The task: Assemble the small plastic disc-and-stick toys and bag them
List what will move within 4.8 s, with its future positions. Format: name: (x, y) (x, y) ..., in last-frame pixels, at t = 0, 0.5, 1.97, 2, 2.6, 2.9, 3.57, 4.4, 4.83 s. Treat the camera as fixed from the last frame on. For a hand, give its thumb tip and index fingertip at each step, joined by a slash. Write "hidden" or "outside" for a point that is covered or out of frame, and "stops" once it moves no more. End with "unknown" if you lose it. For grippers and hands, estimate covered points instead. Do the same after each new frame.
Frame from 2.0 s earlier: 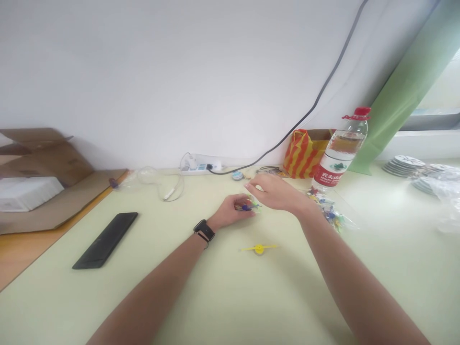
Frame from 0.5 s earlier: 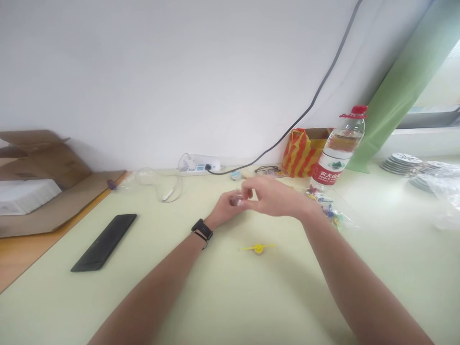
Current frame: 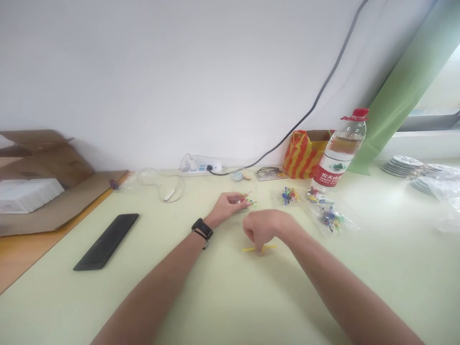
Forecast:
yellow disc-and-stick toy: (259, 249) (247, 176) hidden hidden (250, 200) (250, 200) (246, 202) stops
right hand: (258, 261)/(260, 245) (250, 179)/(246, 185) unknown

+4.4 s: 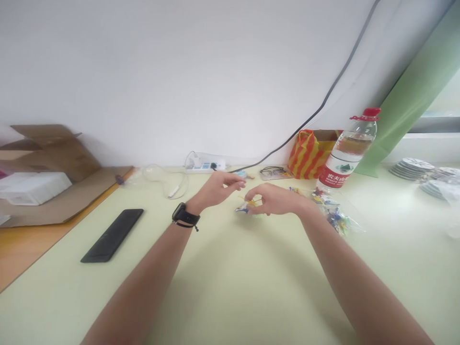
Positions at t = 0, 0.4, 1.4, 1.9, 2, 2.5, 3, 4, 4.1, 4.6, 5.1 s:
clear plastic toy bag: (246, 201) (248, 202) (249, 240) (251, 240) (251, 241) (252, 242) (248, 239) (252, 245) (254, 244) (252, 245) (251, 241)
yellow disc-and-stick toy: (252, 203) (249, 202) (249, 236) (250, 235) (250, 236) (252, 237) (249, 233) (253, 242) (254, 242) (253, 240) (251, 234)
green disc-and-stick toy: hidden (254, 206) (258, 247) (260, 248) (260, 248) (261, 249) (258, 246) (262, 254) (264, 254) (262, 253) (260, 246)
blue disc-and-stick toy: (244, 209) (243, 208) (243, 251) (245, 252) (245, 253) (246, 253) (242, 248) (247, 257) (249, 257) (247, 256) (245, 249)
left hand: (246, 184)/(248, 187) (246, 194)/(247, 182) (245, 217)/(247, 216) (242, 215)/(244, 214) (243, 215)/(245, 216) (239, 217)/(243, 215) (243, 216)/(242, 208) (245, 218)/(244, 221) (245, 218)/(244, 220) (247, 222)/(247, 220) (243, 218)/(244, 216)
right hand: (249, 212)/(248, 204) (257, 195)/(254, 197) (259, 220)/(260, 225) (261, 217)/(262, 219) (260, 218)/(261, 221) (266, 217)/(260, 216) (262, 220)/(259, 210) (262, 217)/(265, 224) (262, 217)/(262, 220) (260, 220)/(259, 224) (263, 219)/(258, 217)

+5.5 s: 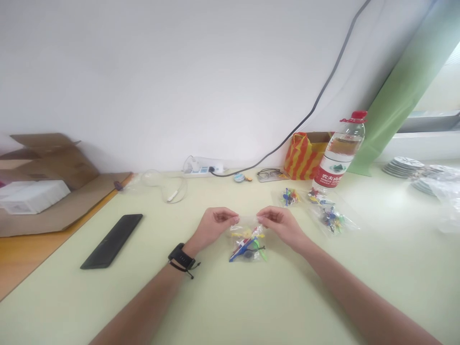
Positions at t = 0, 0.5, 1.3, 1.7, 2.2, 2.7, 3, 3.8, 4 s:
clear plastic toy bag: (247, 241) (247, 237) (247, 237) (248, 244) (251, 249) (256, 251) (250, 246) (258, 247) (256, 223)
yellow disc-and-stick toy: (247, 234) (247, 229) (247, 230) (248, 236) (250, 239) (255, 240) (250, 237) (256, 241) (259, 222)
green disc-and-stick toy: (257, 245) (255, 240) (255, 239) (257, 248) (261, 252) (265, 251) (260, 249) (269, 251) hidden
blue disc-and-stick toy: (242, 249) (243, 244) (242, 242) (242, 250) (245, 255) (250, 258) (244, 254) (255, 255) hidden
left hand: (240, 220)/(240, 219) (238, 219)/(240, 214) (239, 222)/(238, 219) (248, 227)/(251, 229) (249, 230)/(250, 235) (247, 229)/(247, 235) (247, 227)/(244, 232) (246, 230)/(234, 236) (233, 208)/(234, 229)
right hand: (257, 219)/(257, 219) (260, 218)/(256, 214) (258, 220)/(255, 220) (255, 226)/(253, 230) (255, 229)/(262, 237) (262, 223)/(283, 232) (262, 216)/(262, 221) (261, 230)/(265, 238) (261, 232)/(265, 245)

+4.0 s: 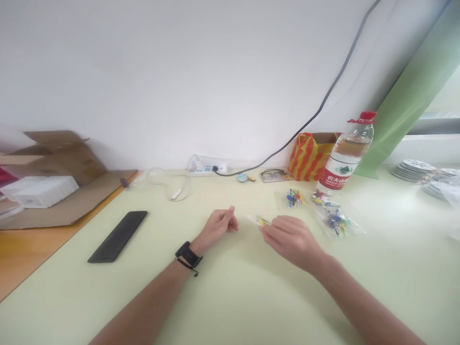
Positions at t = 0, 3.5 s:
clear plastic toy bag: (259, 223) (300, 230)
yellow disc-and-stick toy: (263, 222) (297, 231)
left hand: (236, 207)/(237, 228) (241, 217)/(241, 229)

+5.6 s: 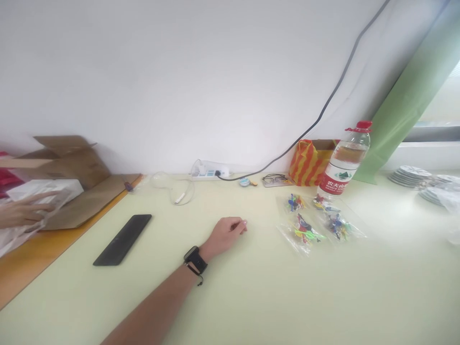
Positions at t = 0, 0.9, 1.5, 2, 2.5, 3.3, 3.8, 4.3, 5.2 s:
clear plastic toy bag: (303, 234) (303, 234) (301, 234) (247, 230) (236, 202) (237, 195) (238, 195) (250, 199) hidden
yellow disc-and-stick toy: (300, 235) (300, 235) (298, 233) (244, 230) (235, 207) hidden hidden hidden hidden
green disc-and-stick toy: (310, 236) (310, 236) (281, 230) (254, 226) (244, 200) (242, 227) stops
black disc-and-stick toy: hidden hidden hidden hidden (236, 194) (234, 189) (235, 197) (224, 216) (218, 211)
blue disc-and-stick toy: hidden hidden hidden (246, 216) (235, 197) (252, 243) stops
red disc-and-stick toy: hidden hidden hidden hidden (241, 204) (260, 236) stops
left hand: (246, 223)/(245, 235) (247, 224)/(246, 236) (247, 224)/(247, 232) (243, 217)/(241, 208) (240, 215)/(237, 206) (240, 217)/(238, 210) (232, 213)/(232, 210) (235, 217)/(234, 214) (221, 203)/(220, 206)

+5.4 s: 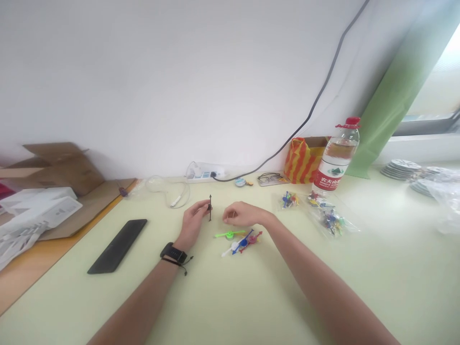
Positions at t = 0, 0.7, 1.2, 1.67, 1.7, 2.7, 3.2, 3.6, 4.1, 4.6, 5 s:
white disc-and-stick toy: (234, 246) (234, 246) (234, 246) (234, 246) (234, 246) (234, 246) (234, 246) (234, 246) (230, 231) (219, 209) (219, 209)
green disc-and-stick toy: (230, 235) (230, 235) (227, 232) (224, 209) (224, 209) (229, 220) (226, 211) (226, 211) (226, 211) (226, 211) hidden
black disc-and-stick toy: (210, 208) (220, 205) (217, 211) hidden hidden hidden hidden hidden hidden hidden hidden
left hand: (210, 203)/(212, 202) (220, 216)/(218, 215) (214, 213)/(216, 209) (223, 216)/(223, 206) (224, 217)/(224, 208) (227, 225)/(231, 219) (222, 223)/(227, 210) (226, 226)/(230, 215) (219, 211)/(225, 208) (217, 210)/(219, 205) (219, 212)/(218, 211)
right hand: (227, 224)/(225, 223) (226, 209)/(222, 209) (230, 239)/(228, 235) (228, 211)/(226, 208) (227, 212)/(226, 208) (250, 237)/(248, 235) (249, 239)/(250, 238) (254, 242)/(252, 240) (243, 222)/(243, 223) (230, 206)/(227, 199) (220, 213)/(220, 211)

